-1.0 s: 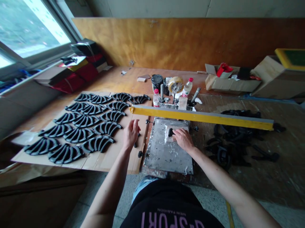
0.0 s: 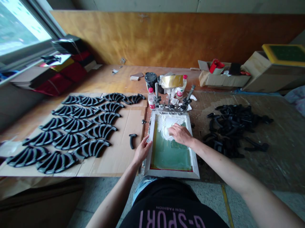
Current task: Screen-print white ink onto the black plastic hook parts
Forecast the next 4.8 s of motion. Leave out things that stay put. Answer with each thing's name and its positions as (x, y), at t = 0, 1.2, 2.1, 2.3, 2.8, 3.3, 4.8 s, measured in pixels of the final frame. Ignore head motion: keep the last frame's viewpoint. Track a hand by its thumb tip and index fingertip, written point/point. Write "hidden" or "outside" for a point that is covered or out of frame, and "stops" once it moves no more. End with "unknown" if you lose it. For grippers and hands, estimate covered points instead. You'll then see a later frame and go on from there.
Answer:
yellow-edged screen printing frame: (172, 143) (183, 117) (182, 111) (182, 111) (172, 144) (171, 143) (183, 116)
small wooden squeegee: (171, 132) (177, 102) (177, 102) (177, 102) (177, 102) (171, 137) (180, 106)
black plastic hook part: hidden (173, 132) (127, 143) stops
black plastic hook part: hidden hidden (180, 130) (172, 134) hidden hidden (126, 143)
left hand: (151, 141)/(149, 136) (144, 115)/(151, 115) unknown
right hand: (172, 132)/(171, 134) (179, 131)/(179, 124) (184, 133)/(180, 130) (175, 135)/(170, 132) (184, 117)/(186, 106) (174, 137)/(173, 139) (200, 141)/(193, 140)

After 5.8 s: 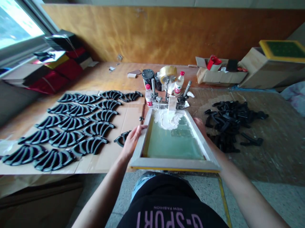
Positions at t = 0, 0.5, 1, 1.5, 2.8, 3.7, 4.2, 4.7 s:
yellow-edged screen printing frame: (173, 135) (169, 138) (169, 139) (178, 119) (180, 108) (169, 138) (169, 139) (174, 134)
small wooden squeegee: (172, 104) (165, 126) (165, 130) (170, 98) (170, 98) (169, 115) (167, 130) (172, 105)
left hand: (141, 127)/(147, 127) (148, 139)/(147, 134) (148, 138)/(146, 133) (137, 109)/(144, 109) (129, 127)/(130, 131) (149, 139)/(147, 133) (149, 138)/(147, 133) (139, 125)/(146, 125)
right hand: (191, 118)/(189, 116) (172, 126)/(170, 127) (169, 132)/(167, 131) (190, 112)/(189, 110) (174, 130)/(172, 127) (168, 118)/(168, 115) (170, 131)/(168, 132) (185, 104)/(185, 98)

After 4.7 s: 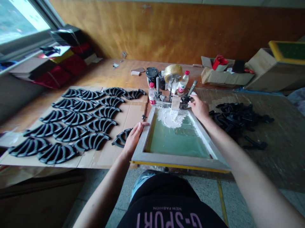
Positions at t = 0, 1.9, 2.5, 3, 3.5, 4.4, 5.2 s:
yellow-edged screen printing frame: (176, 134) (174, 138) (170, 138) (170, 140) (186, 113) (148, 101) (148, 101)
small wooden squeegee: (175, 104) (175, 104) (171, 130) (172, 126) (176, 98) stops
black plastic hook part: (133, 134) (133, 134) (133, 134) (133, 134) (132, 133) (131, 132) (135, 126)
black plastic hook part: (127, 136) (127, 136) (127, 136) (127, 136) (127, 136) (127, 136) (130, 130)
black plastic hook part: hidden hidden hidden hidden (173, 129) (118, 161) (125, 158)
left hand: (142, 124)/(149, 124) (144, 132)/(149, 130) (150, 140)/(149, 134) (150, 138)/(147, 133) (140, 106)/(148, 108) (118, 157)/(125, 165) (121, 147)/(121, 148)
right hand: (189, 105)/(189, 98) (192, 121)/(190, 121) (174, 129)/(172, 131) (171, 127)/(169, 124) (192, 113)/(192, 111) (129, 141)/(130, 138) (131, 138)/(134, 133)

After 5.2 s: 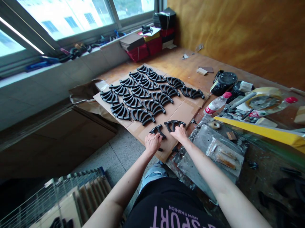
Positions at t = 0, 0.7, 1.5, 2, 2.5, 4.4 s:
yellow-edged screen printing frame: (267, 129) (267, 129) (267, 129) (267, 129) (267, 129) (237, 179)
black plastic hook part: (180, 125) (177, 125) (194, 103) stops
black plastic hook part: (174, 125) (171, 125) (187, 100) (190, 98) (196, 104) (196, 104)
black plastic hook part: (168, 126) (165, 126) (181, 100) (186, 97) (192, 103) (192, 103)
black plastic hook part: (160, 130) (161, 129) (177, 102) (181, 100) stops
black plastic hook part: (155, 132) (155, 131) (174, 103) (178, 100) stops
left hand: (162, 136)/(160, 137) (162, 134)/(160, 134) (166, 132)/(168, 131) (160, 148)/(161, 149) (171, 138)/(171, 135) (205, 149)/(201, 140)
right hand: (171, 133)/(175, 130) (163, 136)/(166, 128) (178, 107)/(182, 105) (177, 107)/(181, 102) (263, 184)/(260, 176) (270, 155)/(284, 147)

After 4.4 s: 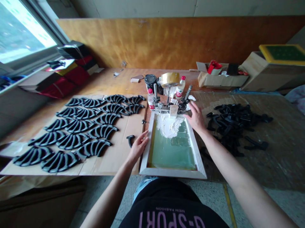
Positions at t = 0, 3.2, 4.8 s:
yellow-edged screen printing frame: (173, 142) (175, 140) (180, 120)
left hand: (149, 137)/(148, 133) (143, 130)/(149, 130) (137, 113)/(146, 113)
right hand: (186, 114)/(188, 105) (189, 123)/(187, 122) (187, 120)/(186, 117)

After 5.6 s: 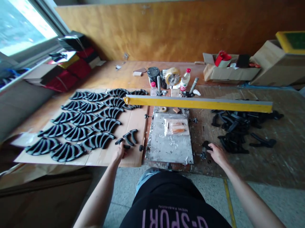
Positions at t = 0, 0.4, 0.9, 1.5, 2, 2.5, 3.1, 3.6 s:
yellow-edged screen printing frame: (192, 103) (192, 103) (174, 137) (173, 137) (174, 137) (186, 106) (185, 101) (185, 101)
small wooden squeegee: (175, 93) (175, 93) (175, 93) (176, 127) (173, 112) (176, 93) stops
black plastic hook part: (208, 146) (173, 127) hidden hidden hidden (175, 126) (120, 148) (130, 148)
black plastic hook part: hidden hidden hidden hidden hidden hidden (225, 142) (183, 125)
left hand: (122, 143)/(126, 151) (136, 106)/(142, 113) unknown
right hand: (209, 149)/(208, 146) (174, 128)/(171, 126) (190, 112)/(190, 104) (177, 127)/(176, 129) (173, 115)/(171, 108) (181, 126)/(180, 121) (223, 135)/(215, 132) (184, 129)/(185, 126)

